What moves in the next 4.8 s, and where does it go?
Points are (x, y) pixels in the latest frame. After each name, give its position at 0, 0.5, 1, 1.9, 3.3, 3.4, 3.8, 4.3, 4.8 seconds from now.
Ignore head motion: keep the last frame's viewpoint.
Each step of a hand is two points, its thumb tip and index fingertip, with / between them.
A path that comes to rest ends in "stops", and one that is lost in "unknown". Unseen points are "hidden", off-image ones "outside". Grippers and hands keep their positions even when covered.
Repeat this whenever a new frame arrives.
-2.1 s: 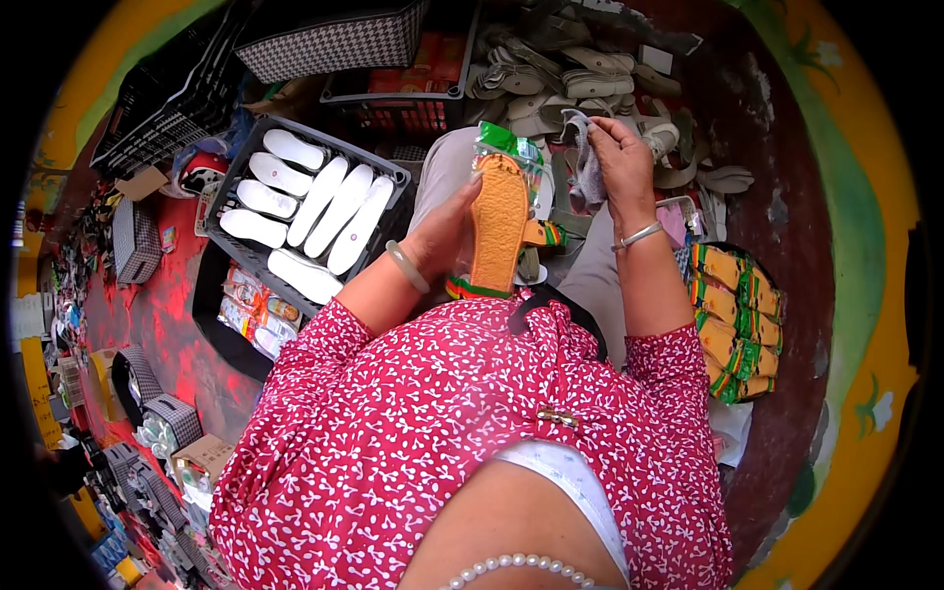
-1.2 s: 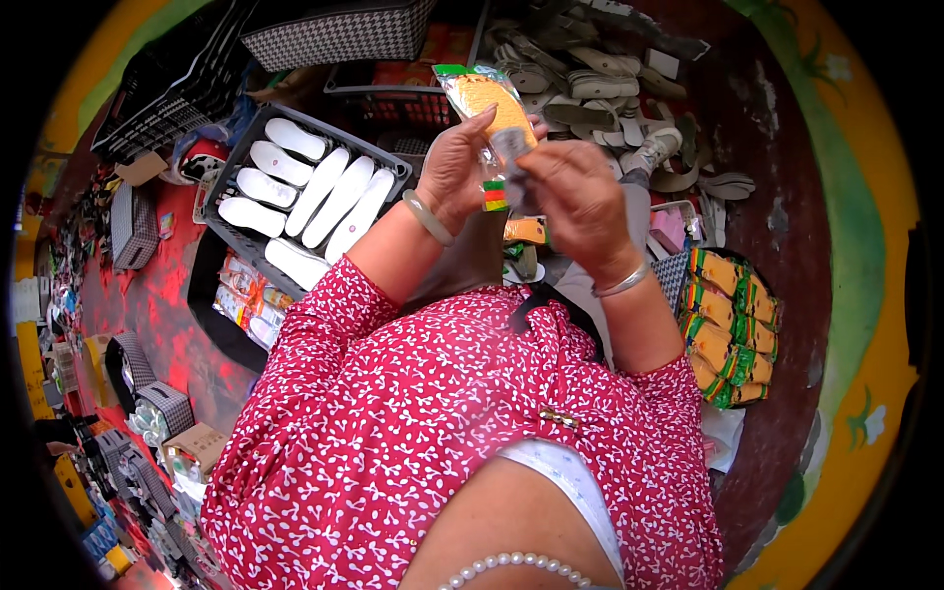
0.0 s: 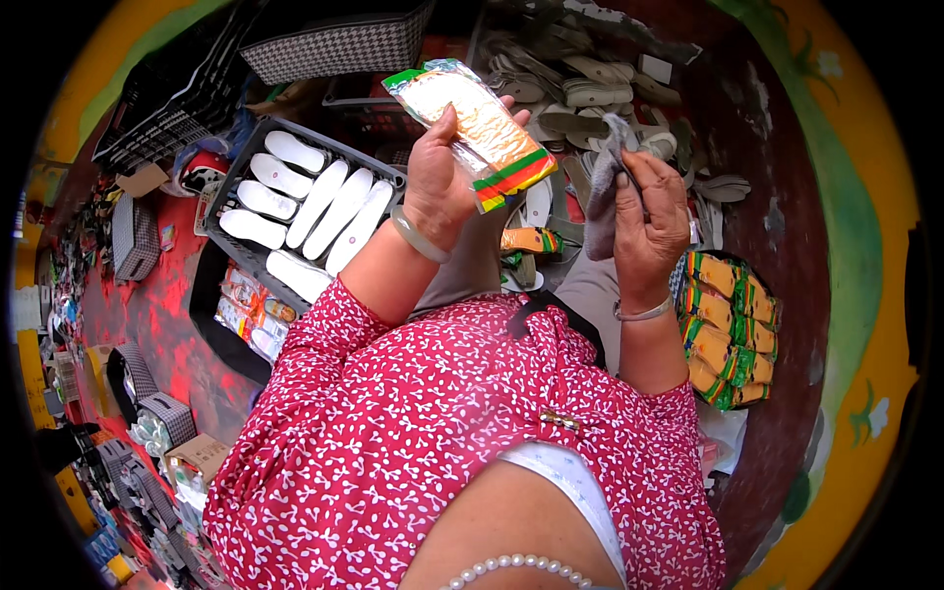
packaged orange insoles: (472, 133) (481, 137) (555, 174) (541, 231) (548, 245) (553, 243) (584, 226) (599, 216) (622, 243)
grey wiping cloth: (606, 184) (616, 194) (524, 185) (592, 166) (606, 224) (613, 220) (606, 196) (597, 174) (590, 156)
left hand: (448, 104)/(488, 91) (478, 134)/(508, 118) (532, 226)/(552, 177) (535, 244)/(575, 197) (575, 239)/(585, 226) (575, 240)/(585, 227) (577, 185)/(593, 185) (576, 144)/(598, 165) (581, 147)/(595, 169)
right hand: (614, 184)/(615, 159) (628, 179)/(626, 165) (552, 205)/(545, 170) (606, 139)/(609, 124) (631, 195)/(632, 203) (640, 194)/(637, 204) (627, 195)/(609, 180) (594, 241)/(569, 234) (619, 258)/(614, 249)

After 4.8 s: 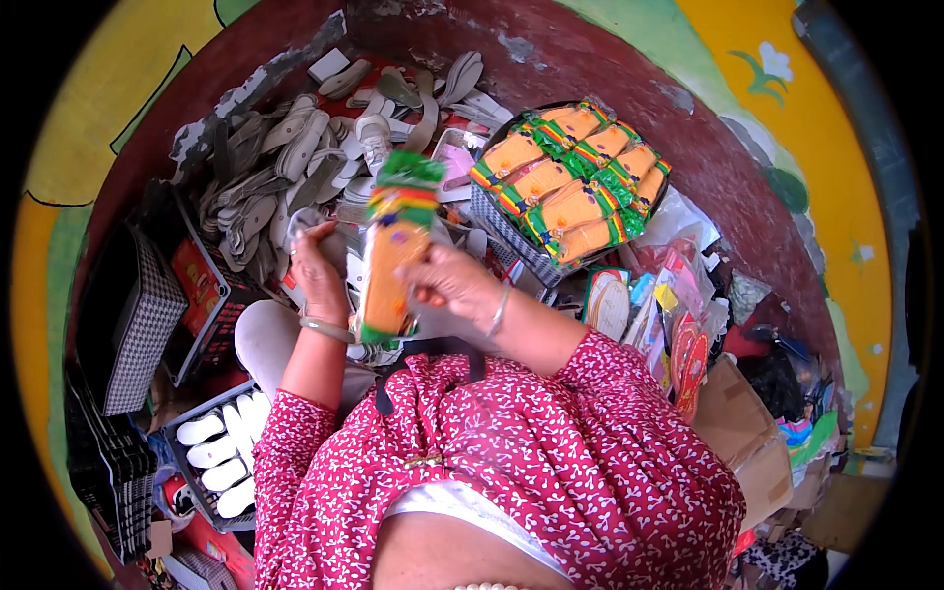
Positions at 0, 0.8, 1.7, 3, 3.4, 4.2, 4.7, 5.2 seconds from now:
packaged orange insoles: (395, 254) (555, 219) (557, 226) (573, 231) stops
grey wiping cloth: (313, 230) (277, 259) (277, 261) (336, 235) (426, 263) (411, 243) (292, 302) (319, 325)
packaged orange insoles: (373, 307) (373, 307) (373, 307) (373, 307) (382, 306) (314, 251) (279, 337) (318, 371)
left hand: (298, 238)/(330, 229) (271, 262)/(299, 257) (274, 267)/(298, 265) (285, 245)/(295, 229) (380, 312)/(375, 311) (311, 266)/(326, 244) (258, 322)/(254, 263) (293, 346)/(285, 278)
right hand: (403, 268)/(400, 261) (564, 187)/(572, 199) (536, 204)/(571, 171) (344, 226)/(339, 208) (426, 222)/(400, 227) (422, 215)/(400, 220) (314, 323)/(283, 294) (289, 284)/(274, 221)

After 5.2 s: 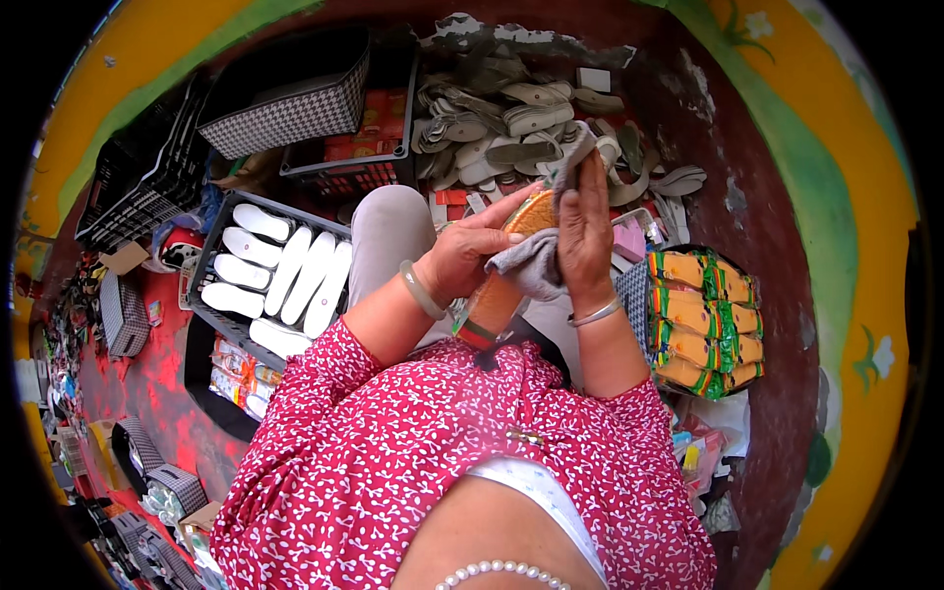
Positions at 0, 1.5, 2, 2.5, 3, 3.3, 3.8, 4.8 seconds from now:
grey wiping cloth: (543, 243) (578, 225) (516, 239) (533, 243) (637, 175) (602, 139) (530, 198) (558, 235)
packaged orange insoles: (509, 268) (454, 260) (464, 265) (476, 273) (479, 259) (492, 260) (487, 275) (498, 268)
left hand: (515, 236)/(541, 192) (471, 215)/(480, 193) (490, 221)/(497, 191) (520, 202)/(528, 202) (494, 185)/(504, 198) (521, 190)/(535, 188) (518, 198)/(528, 179) (541, 225)/(531, 209)
right hand: (561, 200)/(579, 156) (613, 197)/(580, 188) (542, 221)/(535, 180) (552, 200)/(553, 192) (677, 179)/(671, 168) (617, 157)/(609, 143) (551, 198)/(553, 156) (563, 209)/(557, 189)

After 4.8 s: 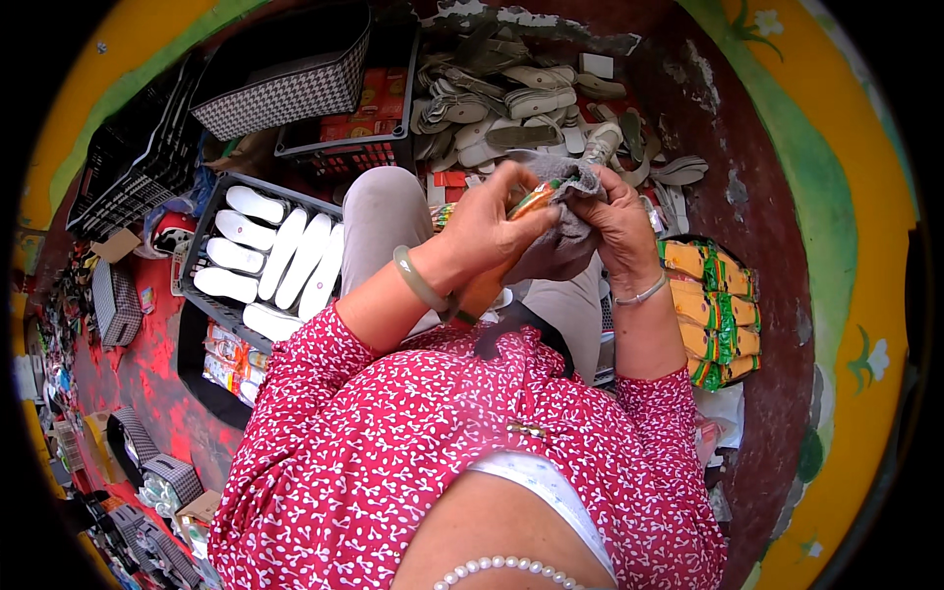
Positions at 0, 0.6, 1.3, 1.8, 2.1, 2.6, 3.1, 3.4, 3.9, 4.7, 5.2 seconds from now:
grey wiping cloth: (563, 221) (562, 247) (658, 215) (547, 229) (556, 235) (537, 176) (513, 223) (565, 214) (512, 184) (505, 234) (501, 247)
packaged orange insoles: (501, 254) (502, 269) (468, 239) (488, 244) (499, 249) (469, 241) (480, 258) (473, 238) (496, 235) (467, 173) (444, 158)
left hand: (546, 210)/(535, 193) (555, 236)/(549, 221) (479, 196)/(485, 177) (509, 203)/(509, 178) (519, 208)/(523, 182) (475, 188)/(489, 161) (498, 207)/(521, 175) (473, 188)/(491, 151) (484, 173)/(503, 140) (446, 136)/(445, 108) (405, 123)/(403, 98)
right hand: (570, 195)/(564, 174) (570, 194)/(574, 193) (711, 200)/(668, 172) (550, 201)/(547, 173) (560, 192)/(568, 181) (525, 203)/(538, 154) (513, 147)/(509, 155) (577, 150)/(545, 159) (514, 164)/(517, 141) (485, 201)/(476, 189) (493, 221)/(492, 204)

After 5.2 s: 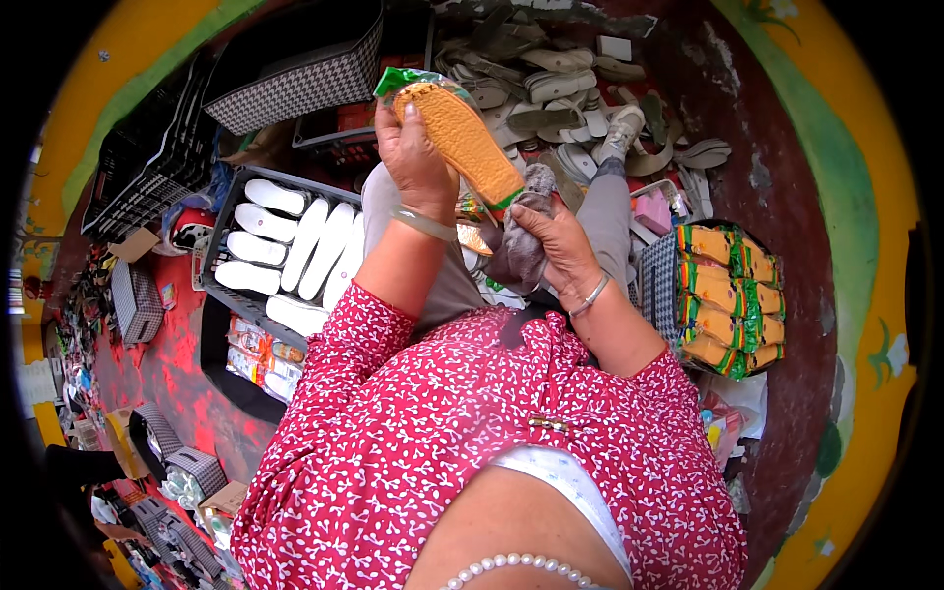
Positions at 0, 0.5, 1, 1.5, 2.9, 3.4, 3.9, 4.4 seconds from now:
grey wiping cloth: (524, 233) (595, 171) (602, 178) (618, 198) (575, 210) (535, 224) (585, 193) (562, 201)
packaged orange insoles: (460, 142) (517, 177) (511, 218) (501, 217) (477, 176) (507, 189) (469, 164) (509, 205)
left hand: (417, 107)/(415, 82) (491, 141)/(469, 98) (549, 194)/(542, 183) (526, 181)/(525, 180) (471, 127)/(478, 119) (516, 154)/(522, 148) (457, 116)/(464, 115) (530, 164)/(529, 164)
right hand: (514, 206)/(513, 188) (575, 191)/(578, 161) (583, 190)/(580, 161) (614, 175)/(606, 154) (614, 177)/(577, 163) (538, 173)/(537, 158) (632, 168)/(591, 152) (561, 156)/(561, 149)

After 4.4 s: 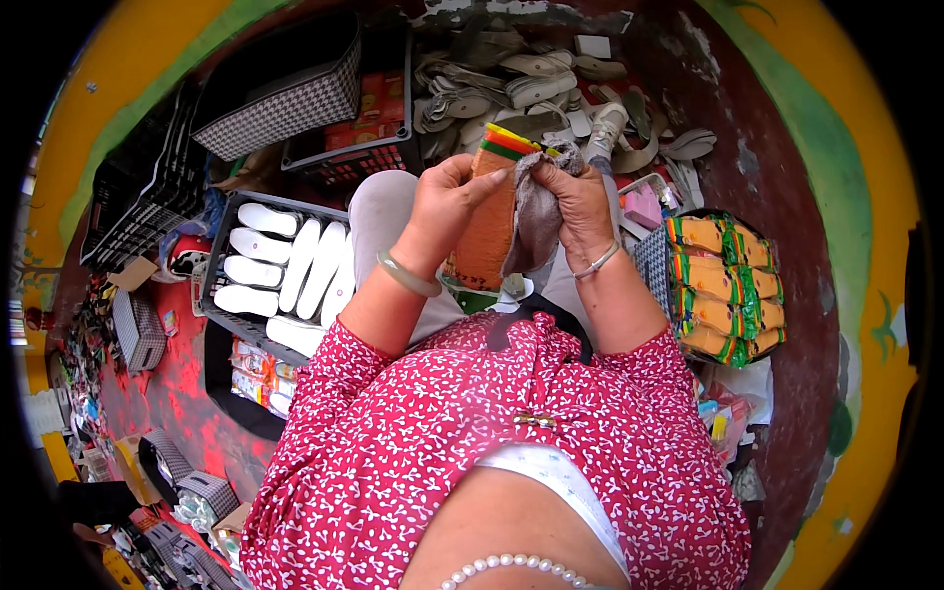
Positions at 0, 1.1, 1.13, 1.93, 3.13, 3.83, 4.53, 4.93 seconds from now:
grey wiping cloth: (540, 209) (539, 254) (545, 254) (498, 258) (492, 211) (486, 257) (485, 181) (534, 168)
packaged orange insoles: (487, 218) (415, 164) (409, 159) (444, 154) (440, 132) (390, 119) (481, 111) (517, 111)
left hand: (503, 175)/(504, 175) (396, 115)/(408, 114) (391, 113)/(402, 111) (413, 108)/(423, 103) (387, 110)/(412, 102) (368, 110)/(378, 90) (419, 124)/(492, 94) (483, 141)/(524, 124)
right hand: (535, 163)/(536, 156) (530, 218)/(524, 216) (540, 214)/(532, 212) (476, 242)/(467, 233) (481, 197)/(484, 185) (490, 248)/(492, 243) (461, 213)/(501, 130) (509, 160)/(554, 93)

